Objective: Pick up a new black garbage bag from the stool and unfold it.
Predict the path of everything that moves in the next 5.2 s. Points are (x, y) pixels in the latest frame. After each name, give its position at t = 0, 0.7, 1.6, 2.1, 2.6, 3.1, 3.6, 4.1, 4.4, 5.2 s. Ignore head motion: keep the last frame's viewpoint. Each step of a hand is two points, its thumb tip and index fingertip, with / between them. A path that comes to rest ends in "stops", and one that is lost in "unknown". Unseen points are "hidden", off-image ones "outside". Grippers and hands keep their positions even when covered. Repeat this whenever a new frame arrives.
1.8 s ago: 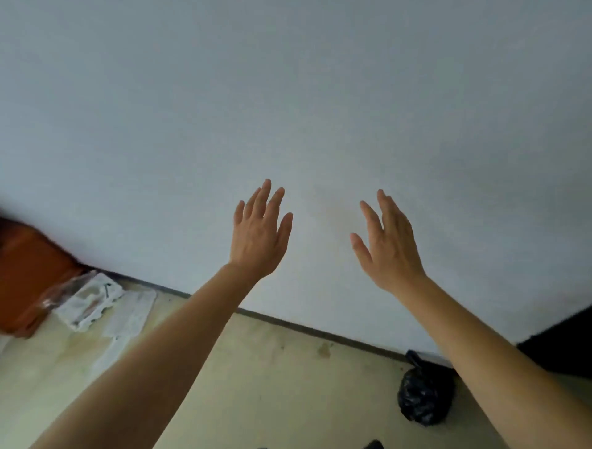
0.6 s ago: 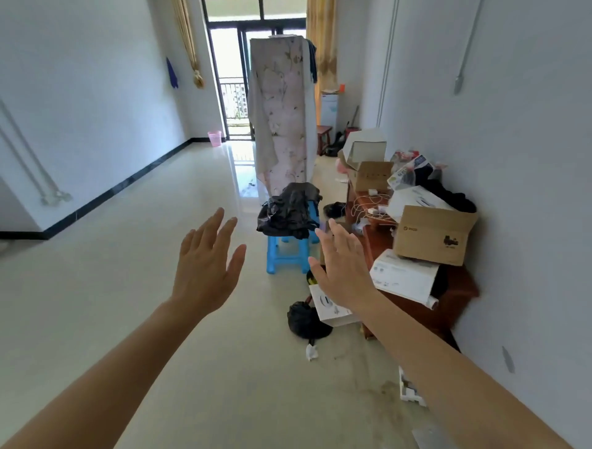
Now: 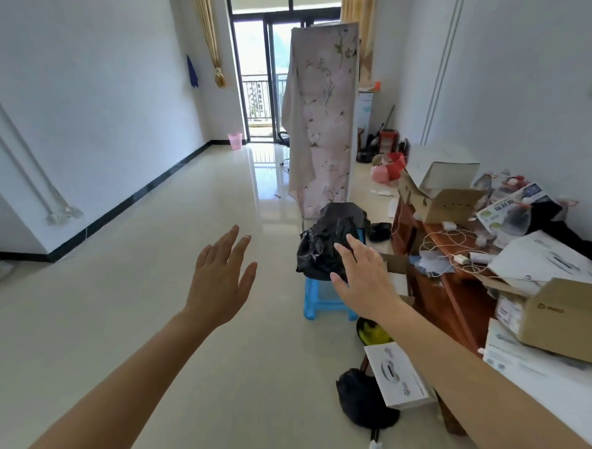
empty black garbage bag: (326, 246) (326, 246) (326, 246) (313, 227) (256, 204) (236, 167) (210, 157) (182, 143) (196, 138) (219, 120)
left hand: (253, 266)/(246, 242) (304, 172)/(302, 163) (318, 241)/(307, 241) (293, 210)/(297, 210) (234, 189)/(238, 187) (211, 153)/(205, 146) (197, 137)/(201, 130) (178, 123)/(175, 122) (194, 117)/(192, 116) (210, 104)/(208, 106)
right hand: (333, 271)/(340, 242) (339, 189)/(345, 181) (334, 247)/(345, 244) (325, 217)/(324, 219) (271, 193)/(273, 194) (241, 154)/(239, 150) (214, 134)/(212, 134) (189, 124)/(190, 117) (206, 118)/(205, 122) (219, 104)/(220, 103)

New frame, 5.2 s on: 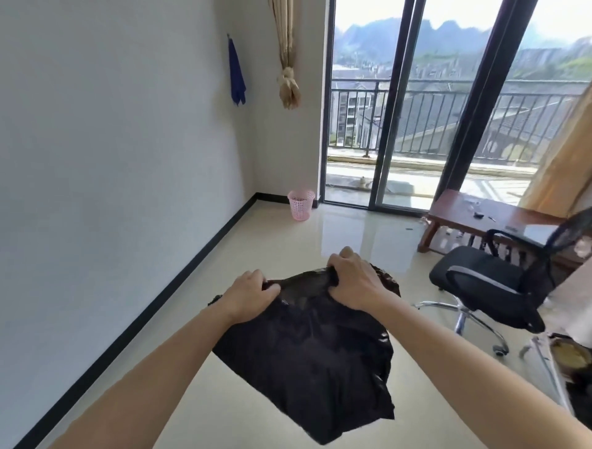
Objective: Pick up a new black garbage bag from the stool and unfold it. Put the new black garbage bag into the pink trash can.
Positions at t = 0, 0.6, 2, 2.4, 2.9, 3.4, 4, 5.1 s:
empty black garbage bag: (313, 350) (313, 222) (305, 140) (300, 148) (299, 173) (301, 200) (303, 199) (305, 201)
left hand: (278, 285)/(266, 291) (311, 175)/(302, 175) (290, 132)/(290, 122) (285, 142)/(286, 143) (290, 169)/(291, 169) (297, 194)/(300, 193) (297, 186)/(293, 187) (299, 190)/(299, 191)
right hand: (330, 287)/(329, 271) (336, 193)/(342, 201) (320, 129)/(319, 127) (315, 142)/(316, 143) (307, 172)/(308, 172) (306, 196)/(306, 195) (311, 194)/(310, 192) (316, 191)/(317, 194)

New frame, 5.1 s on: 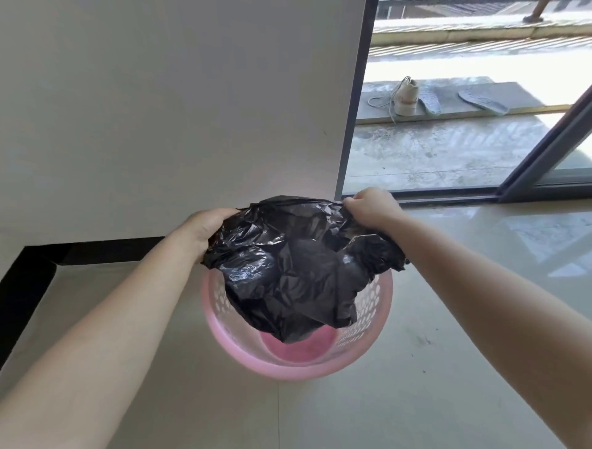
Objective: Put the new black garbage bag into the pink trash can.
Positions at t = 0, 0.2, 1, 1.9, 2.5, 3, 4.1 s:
empty black garbage bag: (296, 264) (291, 265) (284, 254) (287, 252) (278, 263) (277, 257) (265, 254)
left hand: (248, 220)/(248, 227) (240, 227)/(242, 238) (226, 220)/(218, 230) (230, 305)/(239, 294) (258, 344)/(257, 337) (305, 308)/(271, 323) (236, 286)/(214, 282)
right hand: (349, 202)/(355, 219) (345, 219)/(346, 230) (310, 190)/(320, 182) (341, 285)/(353, 284) (340, 308)/(352, 308) (348, 208)/(354, 208) (313, 241)/(299, 206)

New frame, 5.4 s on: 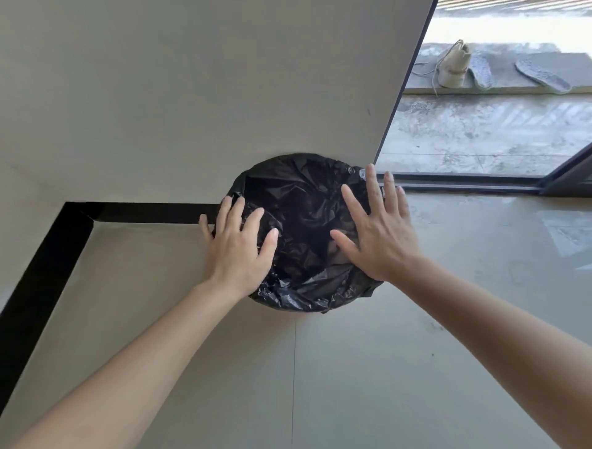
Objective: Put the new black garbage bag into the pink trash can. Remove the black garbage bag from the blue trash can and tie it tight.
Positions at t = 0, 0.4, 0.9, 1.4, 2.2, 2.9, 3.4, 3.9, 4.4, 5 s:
left hand: (273, 230)/(260, 212) outside unknown
right hand: (335, 231)/(349, 185) outside unknown

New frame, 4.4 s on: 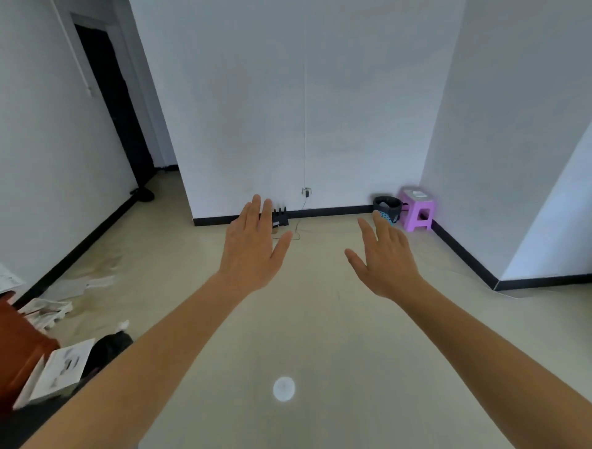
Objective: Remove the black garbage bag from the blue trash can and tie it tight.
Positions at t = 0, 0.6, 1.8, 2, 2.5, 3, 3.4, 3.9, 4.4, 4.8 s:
left hand: (286, 231)/(265, 201) (371, 152)/(364, 138) (393, 123)/(392, 115) (394, 119)/(393, 113) (389, 134)/(389, 130) (381, 182)/(380, 182) (371, 202)/(370, 204) (372, 194)/(372, 195) (394, 190)/(395, 189) (388, 182)/(387, 180)
right hand: (349, 250)/(364, 220) (394, 166)/(406, 155) (405, 129)/(412, 124) (407, 126)/(414, 121) (402, 143)/(408, 142) (402, 190)/(406, 192) (401, 209)/(400, 213) (399, 204)/(399, 205) (399, 206)/(401, 207) (403, 190)/(406, 188)

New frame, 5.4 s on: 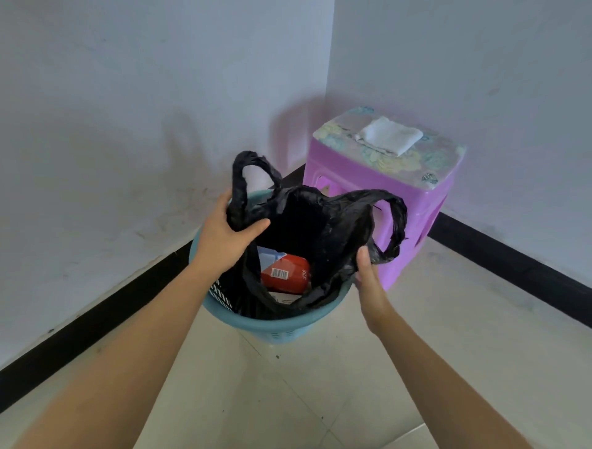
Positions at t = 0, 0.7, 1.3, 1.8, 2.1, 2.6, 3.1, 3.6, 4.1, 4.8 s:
black garbage bag with trash: (301, 250) (269, 259) (263, 266) (275, 276) (275, 274) (271, 273) (277, 281) (268, 276) (273, 280) (273, 277)
left hand: (269, 220)/(249, 189) (273, 183)/(272, 181) (240, 203)/(231, 193) (223, 187)/(227, 205) (288, 240)/(285, 236) (269, 237)/(273, 230) (284, 242)/(286, 257) (242, 224)/(252, 215) (261, 239)/(265, 232) (236, 211)/(251, 215)
right hand: (353, 247)/(350, 233) (289, 225)/(306, 239) (297, 236)/(293, 237) (329, 224)/(332, 238) (299, 252)/(299, 258) (295, 257)/(303, 261) (320, 195)/(298, 204) (282, 269)/(282, 270) (290, 242)/(281, 243) (289, 216)/(277, 220)

